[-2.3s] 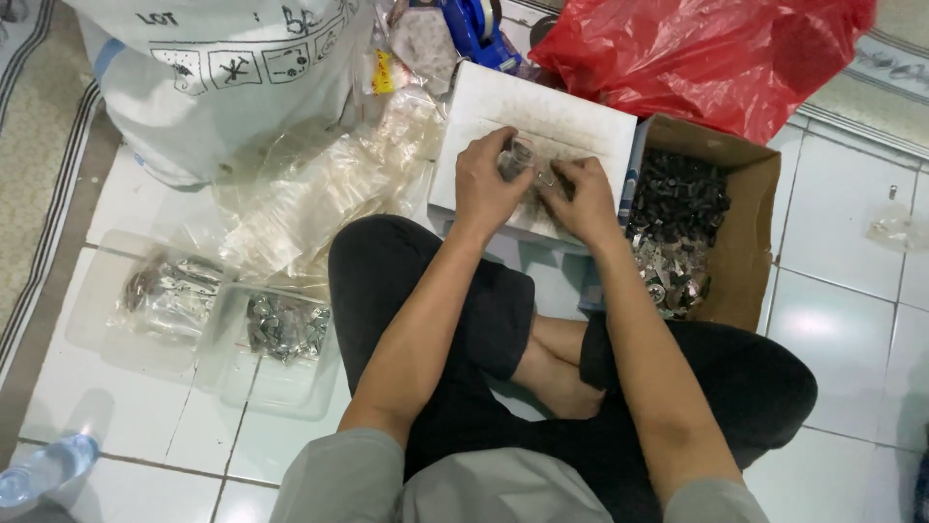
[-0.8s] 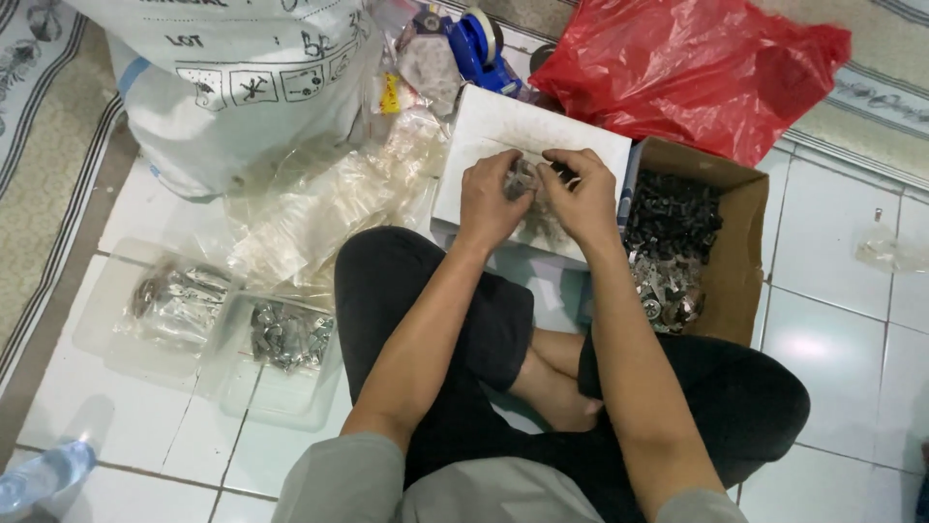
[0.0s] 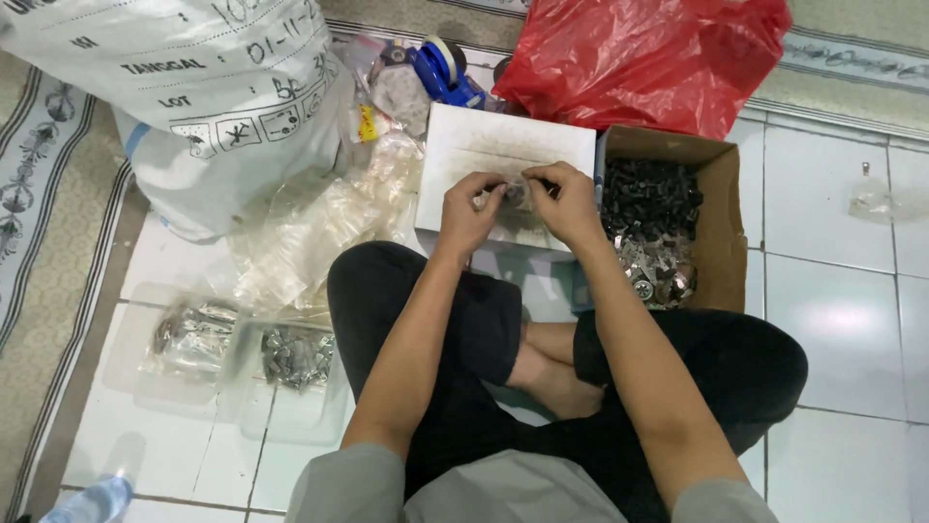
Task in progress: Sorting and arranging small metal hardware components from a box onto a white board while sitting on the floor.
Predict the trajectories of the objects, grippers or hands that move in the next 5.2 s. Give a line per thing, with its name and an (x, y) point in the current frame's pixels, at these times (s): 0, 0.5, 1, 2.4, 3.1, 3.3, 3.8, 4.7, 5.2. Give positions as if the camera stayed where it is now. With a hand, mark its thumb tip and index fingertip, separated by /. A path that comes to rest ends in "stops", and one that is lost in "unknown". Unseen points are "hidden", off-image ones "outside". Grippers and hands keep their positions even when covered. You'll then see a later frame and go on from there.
small clear bag of metal parts: (514, 196) (521, 206) (524, 213) (523, 211) (521, 195) (518, 203) (524, 215) (510, 200) (516, 199)
left hand: (503, 188)/(506, 181) (512, 193)/(516, 183) (520, 203)/(522, 198) (520, 193)/(519, 185) (524, 191)/(519, 187) (525, 197)/(523, 190) (524, 202)/(525, 197) (493, 189)/(497, 187) (493, 198)/(493, 197)
right hand: (535, 183)/(526, 174) (540, 195)/(535, 188) (531, 205)/(533, 198) (537, 198)/(539, 196) (538, 193)/(541, 190) (543, 194)/(544, 191) (538, 200)/(539, 198) (516, 200)/(525, 187) (530, 196)/(545, 181)

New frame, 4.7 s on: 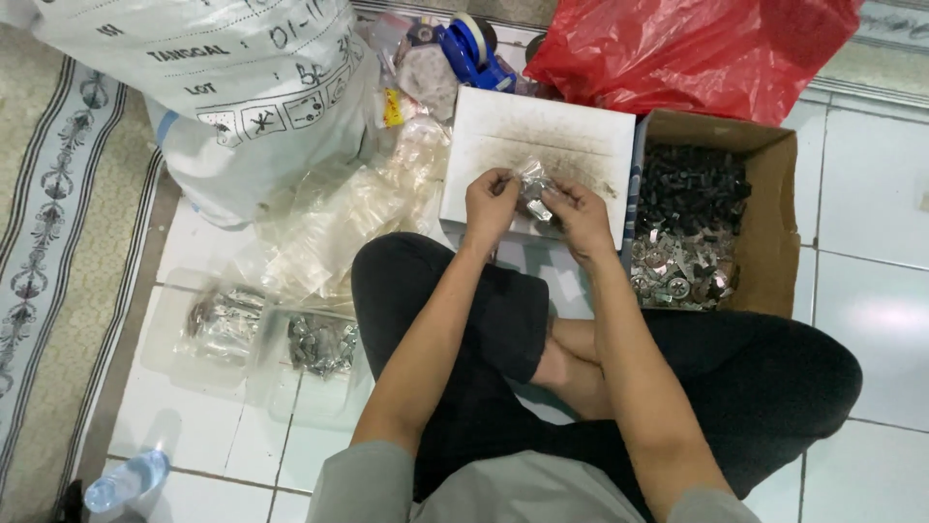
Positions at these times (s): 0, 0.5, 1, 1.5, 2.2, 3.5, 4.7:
small clear bag of metal parts: (533, 192) (539, 191) (533, 194) (415, 215) (303, 338) stops
left hand: (515, 182)/(518, 179) (514, 191)/(514, 189) (508, 190)/(505, 189) (379, 235)/(375, 220) (237, 334)/(219, 317) (655, 219)/(660, 217) (647, 238)/(657, 233)
right hand: (537, 194)/(548, 180) (552, 190)/(569, 174) (553, 188)/(562, 180) (441, 198)/(450, 181) (289, 318)/(289, 290) (621, 277)/(623, 267) (663, 261)/(662, 251)

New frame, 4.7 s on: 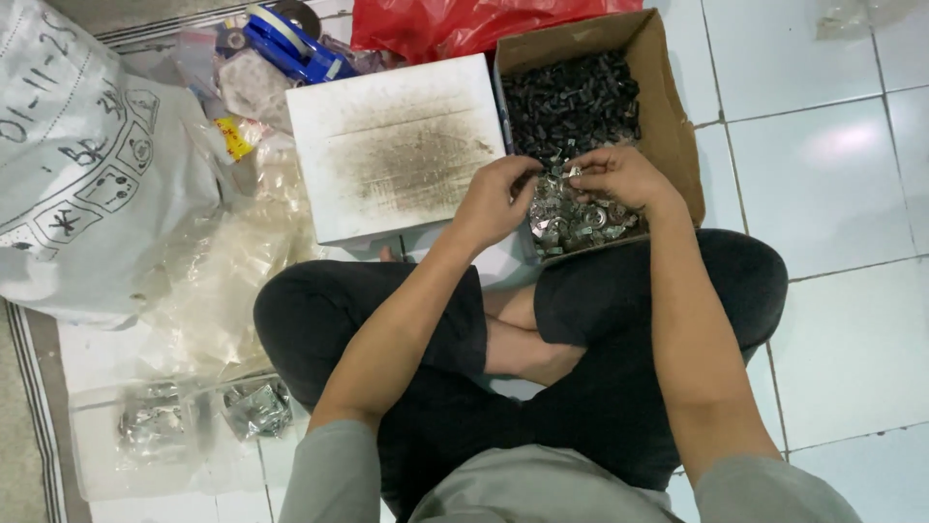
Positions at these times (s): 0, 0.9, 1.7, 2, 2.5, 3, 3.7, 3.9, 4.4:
small silver metal clip: (572, 171) (559, 181) (539, 167) (493, 159) (447, 151) (402, 144) stops
left hand: (532, 179)/(541, 168) (550, 180)/(549, 169) (538, 175)/(540, 165) (488, 170)/(490, 159) (419, 140)/(405, 124) (525, 172)/(527, 161) (535, 179)/(536, 171) (531, 177)/(536, 165) (537, 172)/(531, 160)
right hand: (575, 184)/(573, 171) (566, 174)/(556, 167) (560, 156)/(539, 151) (570, 168)/(564, 165) (574, 200)/(577, 187) (545, 203)/(541, 204) (548, 171)/(546, 170) (559, 164)/(549, 159) (537, 170)/(541, 157)

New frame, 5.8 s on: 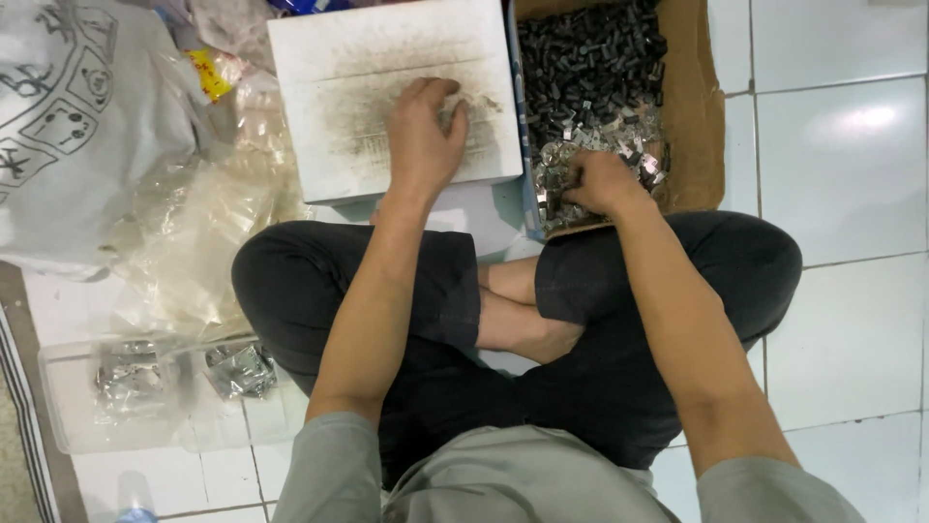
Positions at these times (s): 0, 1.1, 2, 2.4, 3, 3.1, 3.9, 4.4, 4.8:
small silver metal clip: hidden (611, 169) (575, 122) (576, 121) (609, 132) (613, 142) (600, 146) (605, 148) (612, 154)
left hand: (459, 107)/(456, 89) (595, 171)/(596, 153) (567, 125)/(568, 127) (567, 126)/(568, 125) (603, 134)/(597, 125) (598, 138)/(599, 133) (588, 144)/(596, 143) (592, 148)/(597, 145) (598, 147)/(601, 141)
right hand: (572, 198)/(578, 185) (607, 163)/(605, 161) (587, 139)/(579, 126) (578, 145)/(575, 138) (605, 142)/(608, 131) (630, 143)/(633, 129) (621, 173)/(622, 169) (628, 163)/(630, 155) (621, 161)/(619, 146)

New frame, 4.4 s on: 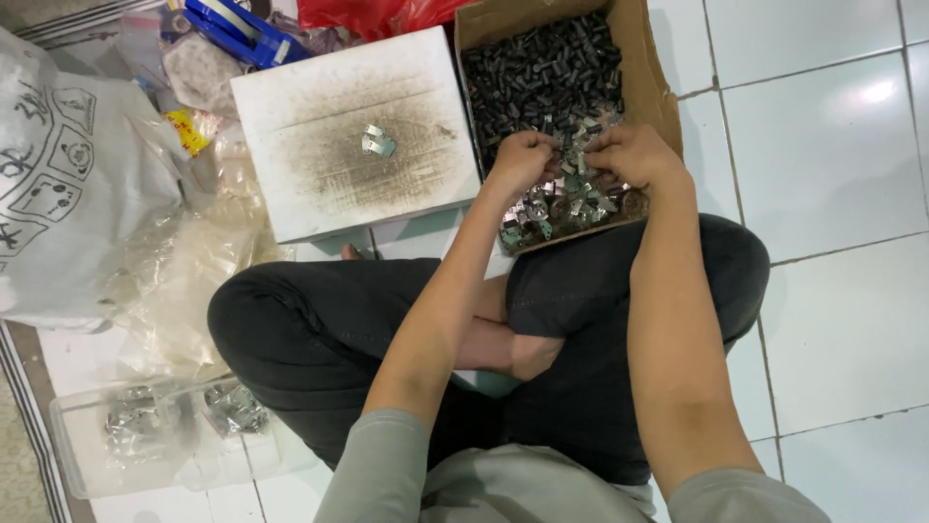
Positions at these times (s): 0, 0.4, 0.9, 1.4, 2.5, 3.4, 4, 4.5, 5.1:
small silver metal clip: (556, 148) (563, 154) (552, 145) (554, 137) (354, 130) stops
small silver metal clip: (582, 151) (567, 158) (571, 154) (558, 134) (372, 112) stops
bunch of silver metal clips: hidden hidden hidden hidden hidden hidden (558, 135) (538, 138) (542, 141)
left hand: (551, 150)/(558, 146) (557, 148)/(561, 142) (553, 152)/(546, 137) (552, 141)/(546, 128) (536, 162)/(546, 152) (542, 142)/(545, 139) (539, 151)/(550, 133) (542, 111)/(554, 121) (540, 127)/(550, 135)
right hand: (588, 160)/(591, 152) (578, 159)/(576, 145) (560, 169)/(572, 142) (558, 146)/(565, 128) (573, 176)/(571, 156) (565, 160)/(571, 155) (575, 142)/(571, 126) (603, 155)/(597, 136) (572, 184)/(569, 163)

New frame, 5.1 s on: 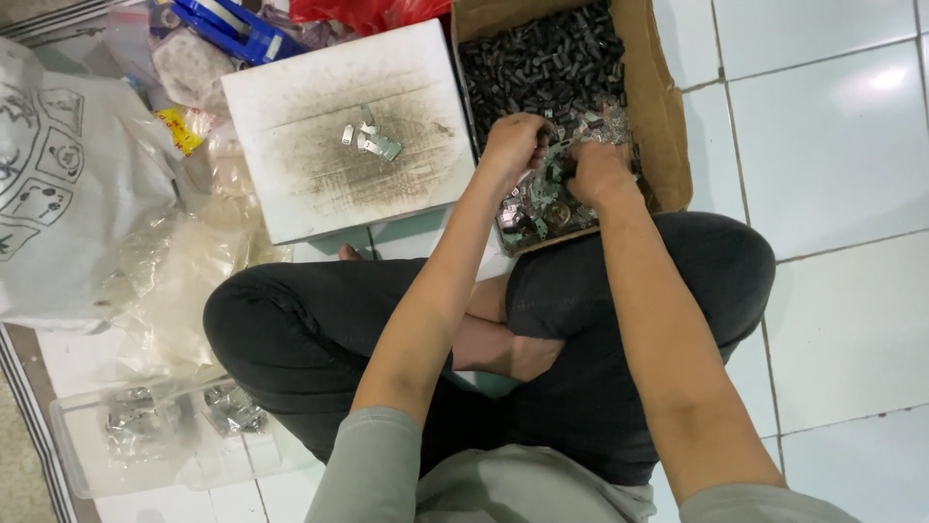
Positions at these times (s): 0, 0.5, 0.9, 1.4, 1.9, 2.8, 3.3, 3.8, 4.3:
bunch of silver metal clips: (544, 138) (566, 152) (560, 148) (558, 138) (535, 131) (531, 129) (527, 131) (549, 123) (395, 114)
left hand: (542, 123)/(553, 132) (559, 150)/(559, 149) (550, 156)/(553, 152) (552, 115)/(558, 127) (527, 106)/(541, 116) (532, 107)/(546, 117) (523, 110)/(537, 116) (538, 125)/(548, 118) (393, 125)/(393, 99)
right hand: (575, 181)/(572, 160) (568, 170)/(572, 161) (575, 161)/(576, 154) (571, 151)/(574, 141) (536, 176)/(533, 171) (522, 197)/(514, 196) (557, 159)/(556, 144) (567, 117)/(569, 109) (412, 120)/(410, 89)

